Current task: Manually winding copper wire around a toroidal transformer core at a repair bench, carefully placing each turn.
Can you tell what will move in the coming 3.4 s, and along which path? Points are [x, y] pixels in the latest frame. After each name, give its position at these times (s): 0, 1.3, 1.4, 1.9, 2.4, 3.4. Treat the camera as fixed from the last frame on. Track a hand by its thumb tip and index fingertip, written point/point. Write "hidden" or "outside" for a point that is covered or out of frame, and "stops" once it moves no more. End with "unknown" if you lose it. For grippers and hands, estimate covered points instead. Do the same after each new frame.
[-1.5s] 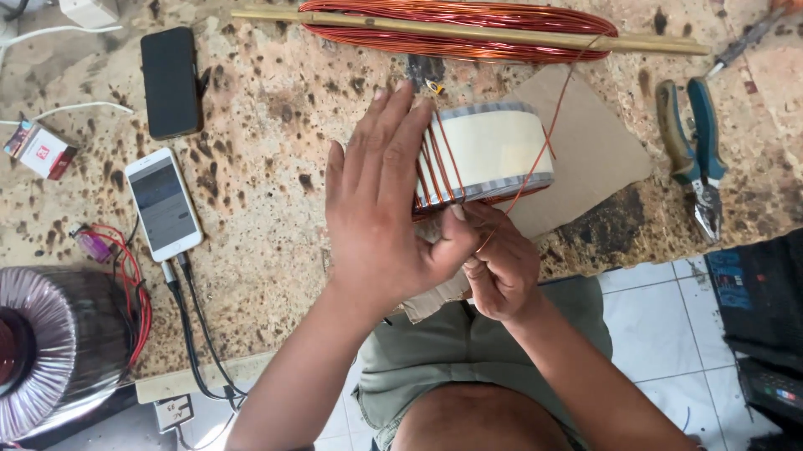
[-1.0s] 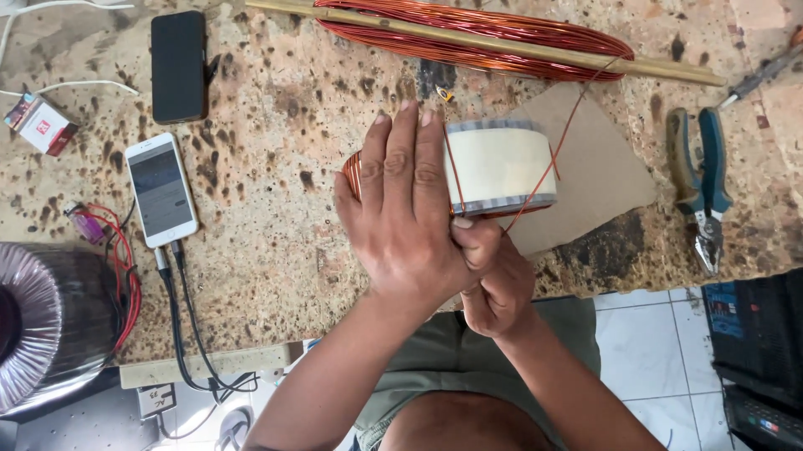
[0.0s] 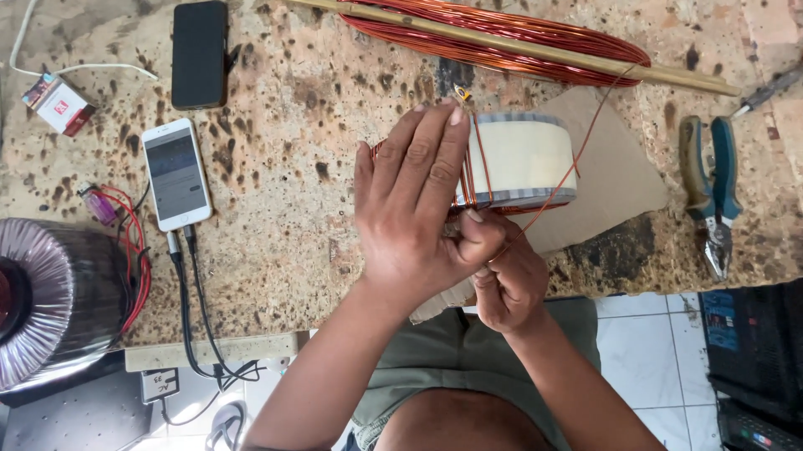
loose strand of copper wire: [560, 185] [546, 217] [547, 217] [551, 218] [554, 223] [548, 200]
left hand: [479, 205]/[465, 117] [487, 204]/[484, 111] [487, 205]/[483, 111] [488, 203]/[471, 110] [487, 204]/[467, 110] [479, 214]/[485, 111]
right hand: [481, 267]/[471, 248] [493, 295]/[471, 289] [495, 296]/[473, 290] [498, 295]/[475, 287] [505, 304]/[482, 296] [481, 264]/[465, 254]

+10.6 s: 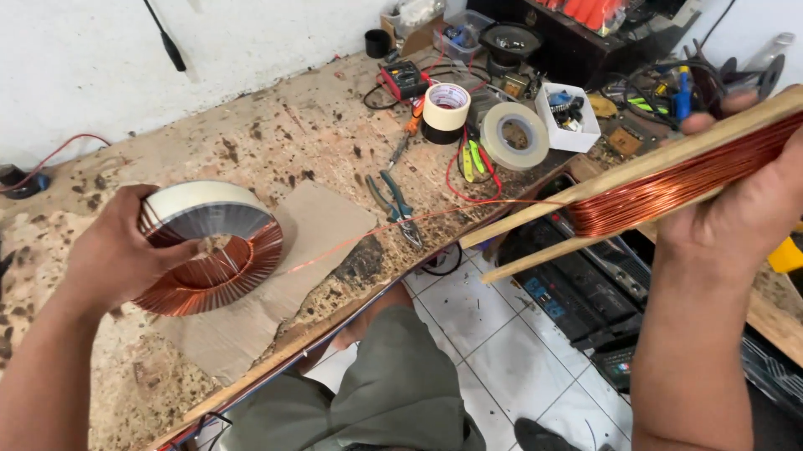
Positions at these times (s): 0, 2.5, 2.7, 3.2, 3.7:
wooden shuttle wound with copper wire: [715, 163] [581, 229] [560, 221] [511, 232] [498, 218]
loose strand of copper wire: [376, 231] [319, 429] [308, 434] [248, 391] outside
left hand: [201, 247]/[152, 195] [208, 264]/[213, 256] [208, 263]/[197, 236] [332, 428]/[360, 386] outside
right hand: outside/[756, 102] [614, 230]/[564, 204] [600, 225]/[548, 207] [562, 210]/[515, 216] [581, 189]/[526, 185]

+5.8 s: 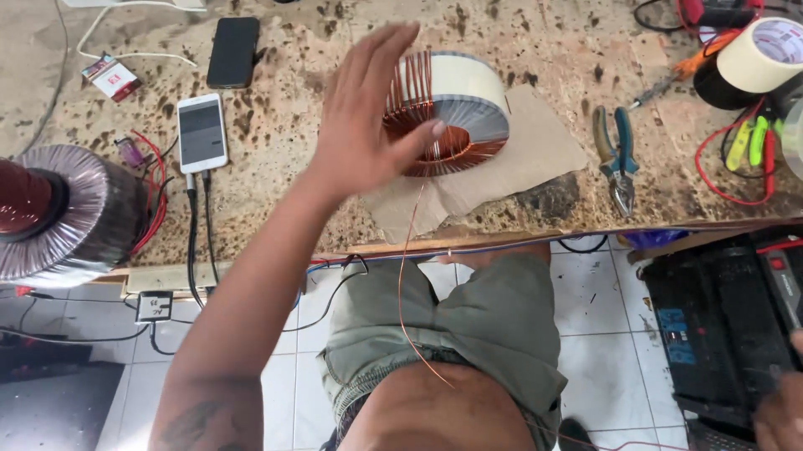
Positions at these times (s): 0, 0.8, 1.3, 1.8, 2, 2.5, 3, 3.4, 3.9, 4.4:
toroidal transformer core with cream tape: [437, 113] [435, 113] [435, 108] [441, 102] [443, 99] [438, 113] [435, 91] [445, 88] [435, 82] [435, 84]
wooden shuttle wound with copper wire: hidden [511, 329] [415, 141] [418, 107] [428, 67] outside outside stops
loose strand of copper wire: [406, 332] [379, 297] [369, 190] [349, 206] [351, 191] [419, 177] [422, 191] [399, 177] [447, 157] [451, 154]
right hand: outside/[783, 336] [544, 379]/[534, 334] [460, 250]/[445, 212] [522, 71]/[526, 61] [435, 44]/[428, 71] [488, 26]/[509, 30] unknown

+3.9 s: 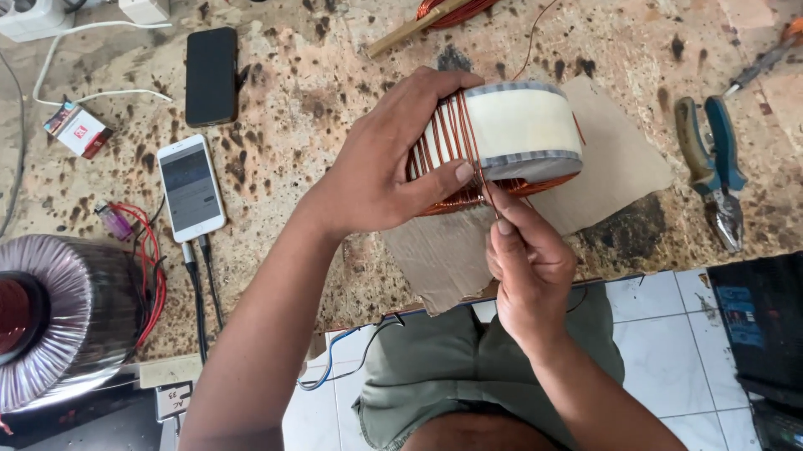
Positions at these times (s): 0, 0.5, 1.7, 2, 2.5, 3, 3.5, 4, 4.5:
toroidal transformer core with cream tape: [487, 144] [486, 142] [467, 129] [464, 128] [464, 125] [464, 131] [461, 134] [471, 132] [482, 137]
loose strand of copper wire: [499, 218] [501, 205] [501, 202] [502, 208] [509, 203] [503, 211] [500, 210] [504, 200] [499, 223]
left hand: [467, 165]/[471, 84] [478, 176]/[470, 85] [439, 88]/[439, 90] [436, 88]/[433, 90] [443, 71]/[450, 82] [445, 82]/[451, 90] [442, 89]/[444, 96] [465, 177]/[481, 72] [487, 176]/[466, 83]
right hand: [501, 230]/[497, 191] [508, 222]/[506, 192] [513, 229]/[513, 210] [515, 234]/[513, 220] [515, 231]/[516, 217] [514, 238]/[511, 227] [508, 236]/[509, 224] [511, 225]/[513, 207] [504, 241]/[501, 209]

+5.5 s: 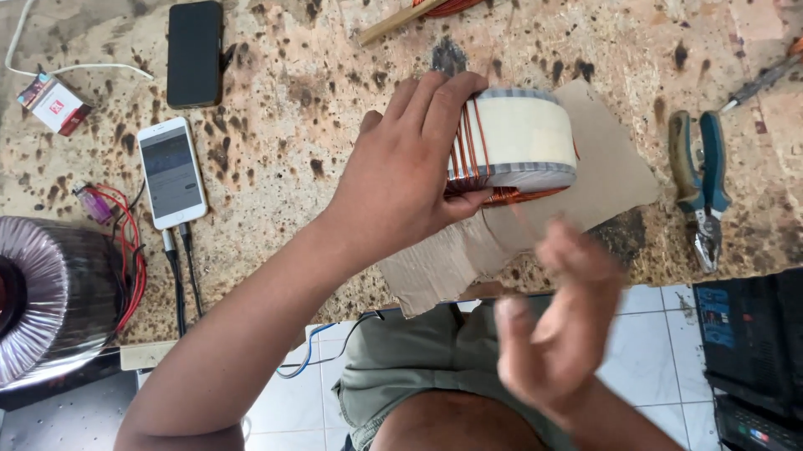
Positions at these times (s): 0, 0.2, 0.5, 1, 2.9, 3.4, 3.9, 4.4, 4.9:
toroidal transformer core with cream tape: [487, 145] [485, 147] [481, 150] [475, 146] [459, 140] [455, 128] [471, 146] [463, 157] [462, 159]
loose strand of copper wire: [524, 225] [524, 225] [506, 226] [507, 78] hidden hidden hidden outside [412, 141]
left hand: [489, 196]/[475, 89] [482, 197]/[466, 88] [480, 208]/[465, 89] [491, 200]/[462, 90] [461, 195]/[448, 81] [456, 180]/[441, 74] [470, 194]/[458, 98] [467, 202]/[444, 109] [472, 201]/[453, 105]
right hand: [508, 292]/[541, 231] [543, 53]/[520, 76] [482, 49]/[486, 68] [539, 93]/[511, 102] unknown

